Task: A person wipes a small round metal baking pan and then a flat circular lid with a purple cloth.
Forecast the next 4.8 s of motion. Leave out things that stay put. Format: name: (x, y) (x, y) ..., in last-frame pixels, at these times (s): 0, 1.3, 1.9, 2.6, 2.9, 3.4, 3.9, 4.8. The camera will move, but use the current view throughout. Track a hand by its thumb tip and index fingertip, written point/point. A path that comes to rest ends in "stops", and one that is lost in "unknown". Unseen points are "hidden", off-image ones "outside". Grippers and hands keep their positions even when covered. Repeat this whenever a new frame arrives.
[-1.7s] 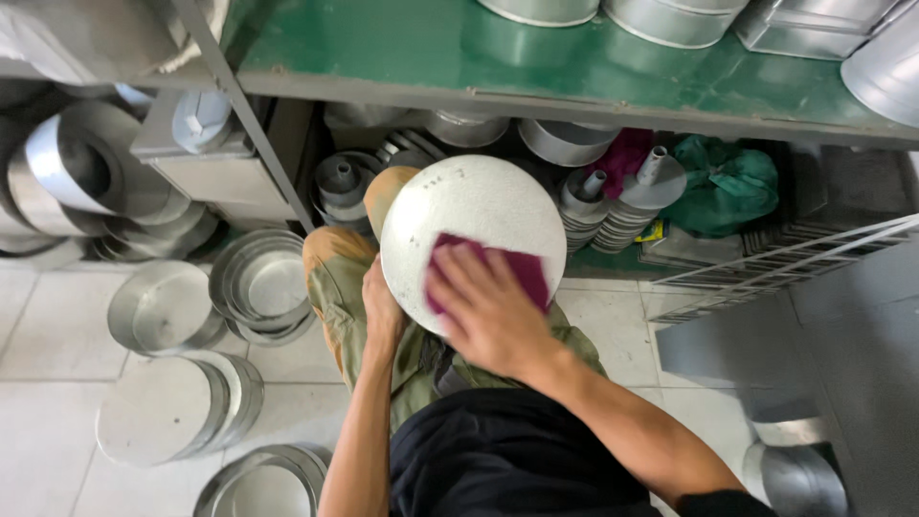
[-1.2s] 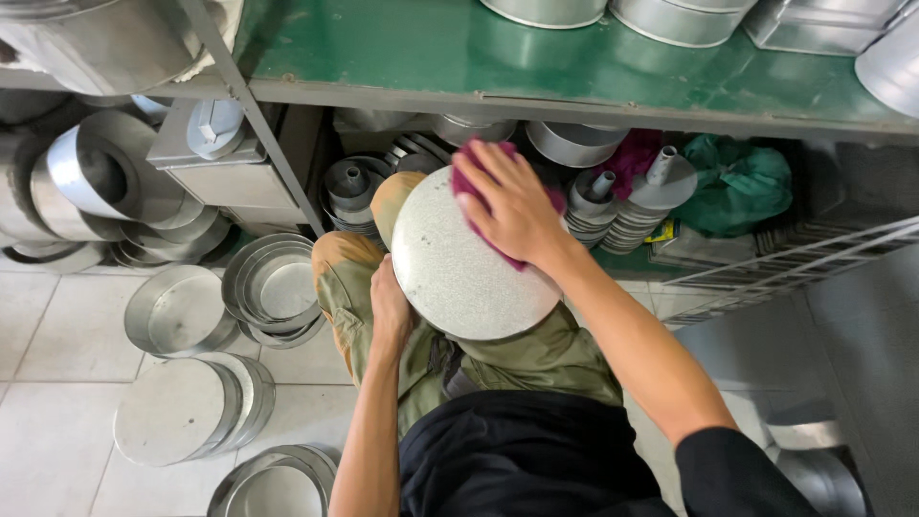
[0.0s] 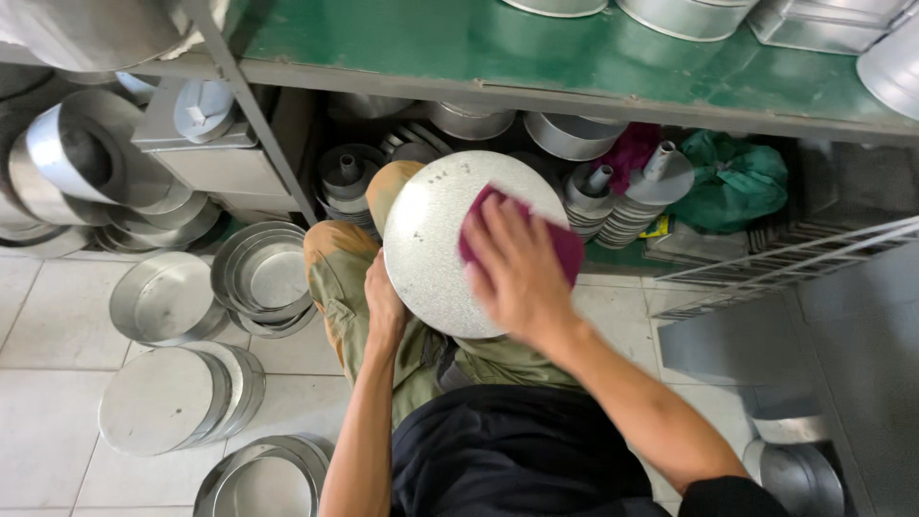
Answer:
round metal baking pan: (477, 244) (477, 241) (477, 241) (475, 242) (478, 236) (476, 242) (478, 234) (453, 215)
purple cloth: (520, 241) (458, 191) (498, 271) (523, 212) (484, 264) (503, 191) (464, 262) (466, 228)
left hand: (393, 266)/(409, 268) (395, 263)/(407, 265) (386, 259)/(409, 262) (385, 262)/(412, 267) (384, 256)/(419, 264) (388, 257)/(410, 275) (386, 256)/(414, 271) (387, 328)/(400, 254)
right hand: (471, 276)/(465, 228) (399, 238)/(379, 198) (441, 324)/(428, 273) (495, 239)/(500, 193) (433, 319)/(419, 269) (483, 216)/(478, 173) (412, 314)/(390, 267) (388, 319)/(362, 250)

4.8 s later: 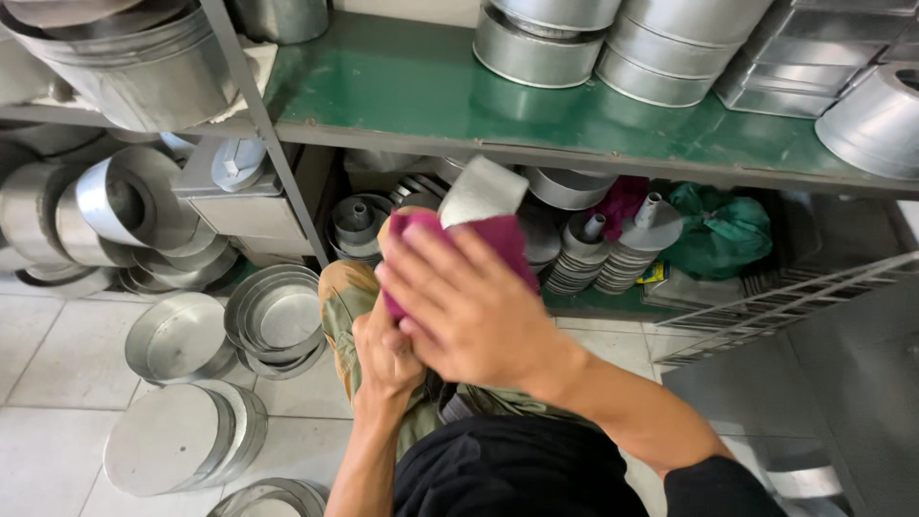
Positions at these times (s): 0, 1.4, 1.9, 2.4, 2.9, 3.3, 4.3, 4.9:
round metal baking pan: (457, 251) (469, 276) (482, 262) (468, 289) (458, 279) (467, 269) (481, 270) (478, 261)
purple cloth: (467, 258) (538, 212) (498, 247) (504, 209) (479, 200) (491, 234) (508, 256) (536, 210)
left hand: (399, 345)/(410, 286) (386, 380)/(407, 336) (420, 337)/(406, 342) (378, 379)/(409, 334) (375, 355)/(405, 329) (368, 370)/(404, 331) (400, 286)/(415, 288) (390, 281)/(406, 305)
right hand: (401, 334)/(381, 276) (531, 186)/(487, 180) (401, 345)/(390, 273) (493, 250)/(455, 228) (472, 250)/(442, 209) (419, 296)/(403, 259) (448, 254)/(480, 253) (529, 202)/(496, 184)

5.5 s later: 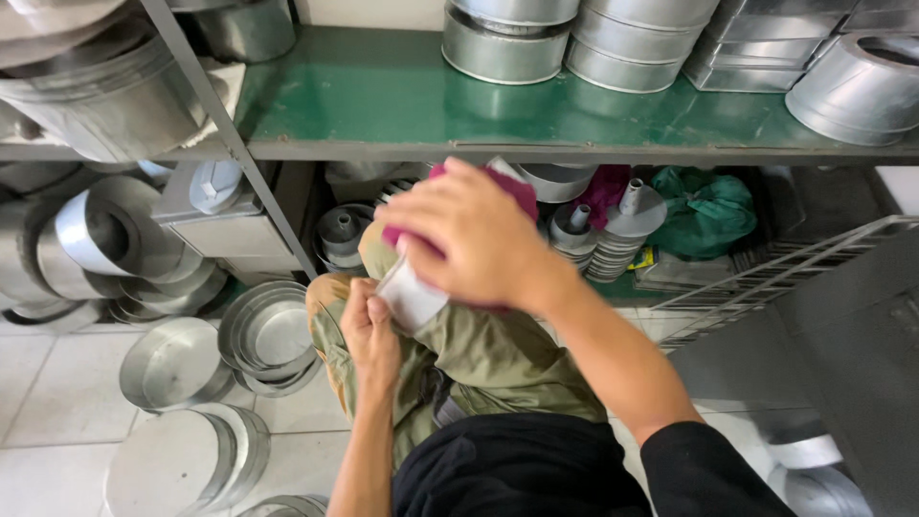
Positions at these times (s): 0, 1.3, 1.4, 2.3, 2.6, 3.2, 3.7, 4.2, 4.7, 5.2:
round metal baking pan: (452, 251) (434, 270) (436, 268) (436, 266) (458, 252) (444, 273) (437, 274) (434, 266) (455, 258) (436, 271)
purple cloth: (474, 213) (484, 213) (487, 209) (479, 207) (482, 244) (516, 233) (459, 246) (449, 262) (490, 258) (502, 230)
left hand: (371, 307)/(386, 315) (358, 303)/(365, 327) (363, 303)/(368, 326) (353, 304)/(371, 326) (405, 308)/(407, 322) (370, 308)/(378, 296) (402, 307)/(387, 314) (393, 303)/(379, 318) (402, 304)/(386, 315) (380, 305)/(363, 314)
right hand: (401, 254)/(380, 231) (481, 193)/(426, 182) (490, 191)/(435, 174) (480, 191)/(425, 174) (386, 320)/(361, 288) (491, 207)/(483, 220) (439, 238)/(422, 218) (428, 255)/(404, 236) (389, 317)/(365, 282) (500, 205)/(457, 192)

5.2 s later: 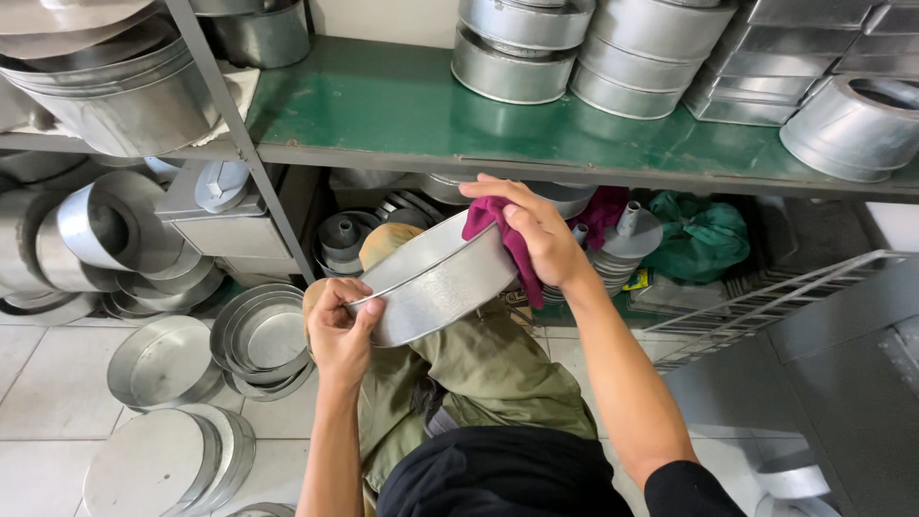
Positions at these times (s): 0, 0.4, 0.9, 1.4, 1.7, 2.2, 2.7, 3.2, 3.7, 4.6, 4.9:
round metal baking pan: (438, 279) (461, 264) (439, 275) (448, 271) (429, 280) (451, 274) (433, 285) (436, 279) (439, 279) (451, 276) (453, 281)
purple cloth: (507, 241) (476, 275) (502, 245) (494, 259) (497, 238) (510, 260) (484, 274) (495, 260) (483, 260) (472, 274) (485, 273)
left hand: (382, 308)/(364, 316) (413, 310)/(388, 318) (395, 307)/(373, 319) (415, 311)/(391, 320) (372, 309)/(355, 318) (419, 318)/(393, 325) (389, 313)/(369, 319) (390, 315)/(374, 318) (404, 320)/(380, 322) (421, 325)/(400, 293) (432, 315)/(403, 299)
right hand: (506, 217)/(465, 202) (399, 328)/(365, 308) (501, 220)/(461, 199) (429, 291)/(409, 269) (505, 214)/(464, 198) (440, 305)/(410, 282) (490, 260)/(455, 235) (497, 238)/(462, 219) (445, 284)/(423, 255) (427, 262)/(444, 262) (463, 255)/(453, 247)

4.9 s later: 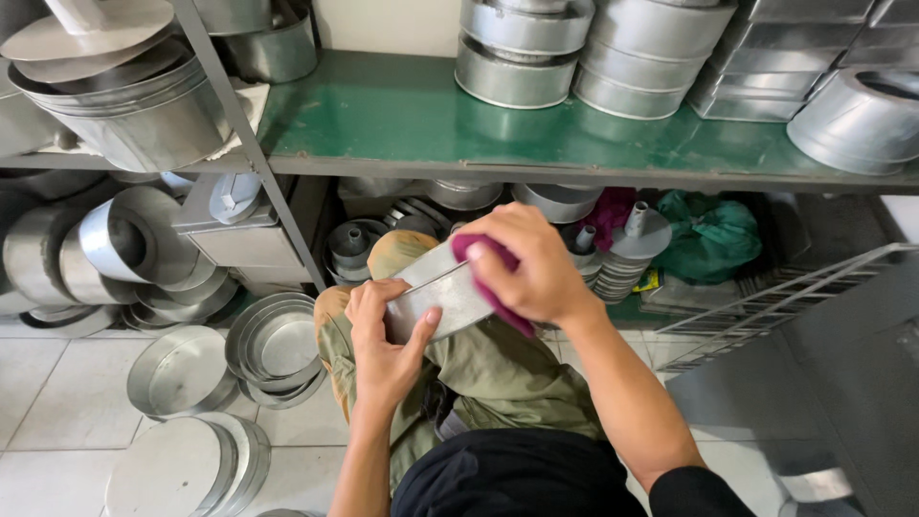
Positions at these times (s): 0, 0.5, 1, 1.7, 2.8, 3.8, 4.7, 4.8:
round metal baking pan: (459, 284) (457, 280) (467, 284) (470, 266) (456, 283) (461, 293) (463, 278) (457, 279)
purple cloth: (491, 276) (513, 241) (524, 266) (498, 257) (528, 244) (549, 261) (505, 266) (522, 243)
left hand: (440, 319)/(411, 304) (436, 319)/(409, 297) (470, 330)/(450, 300) (446, 324)/(429, 294) (413, 336)/(399, 308) (386, 323)/(383, 315) (431, 316)/(427, 297) (402, 319)/(401, 295)
right hand: (469, 259)/(458, 251) (448, 276)/(419, 251) (508, 245)/(485, 230) (431, 293)/(415, 258) (530, 214)/(495, 210) (548, 231)/(529, 230) (489, 251)/(478, 241) (520, 221)/(490, 221)

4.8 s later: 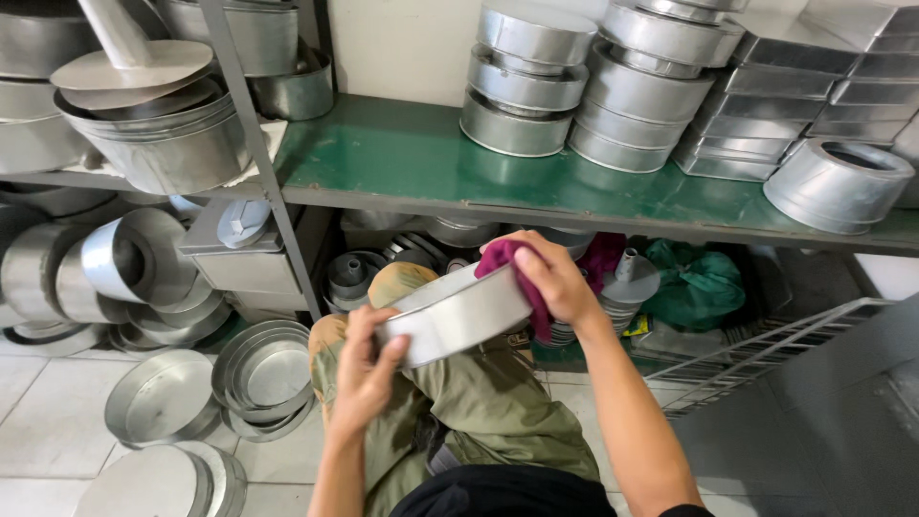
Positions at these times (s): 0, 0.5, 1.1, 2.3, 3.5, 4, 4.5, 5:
round metal baking pan: (457, 312) (439, 318) (418, 324) (464, 295) (509, 359) (493, 328) (448, 196) (443, 159)
purple cloth: (520, 280) (471, 288) (504, 294) (499, 285) (563, 279) (612, 381) (538, 252) (508, 200)
left hand: (402, 347)/(402, 325) (392, 346)/(387, 330) (311, 339)/(326, 348) (445, 352)/(415, 353) (453, 428)/(425, 402) (448, 384)/(414, 309) (390, 215)/(373, 185) (390, 170)/(380, 150)
right hand: (518, 260)/(490, 259) (457, 301)/(448, 264) (495, 264)/(481, 281) (439, 313)/(431, 288) (573, 274)/(578, 271) (579, 337)/(566, 305) (517, 210)/(516, 196) (502, 171)/(502, 162)

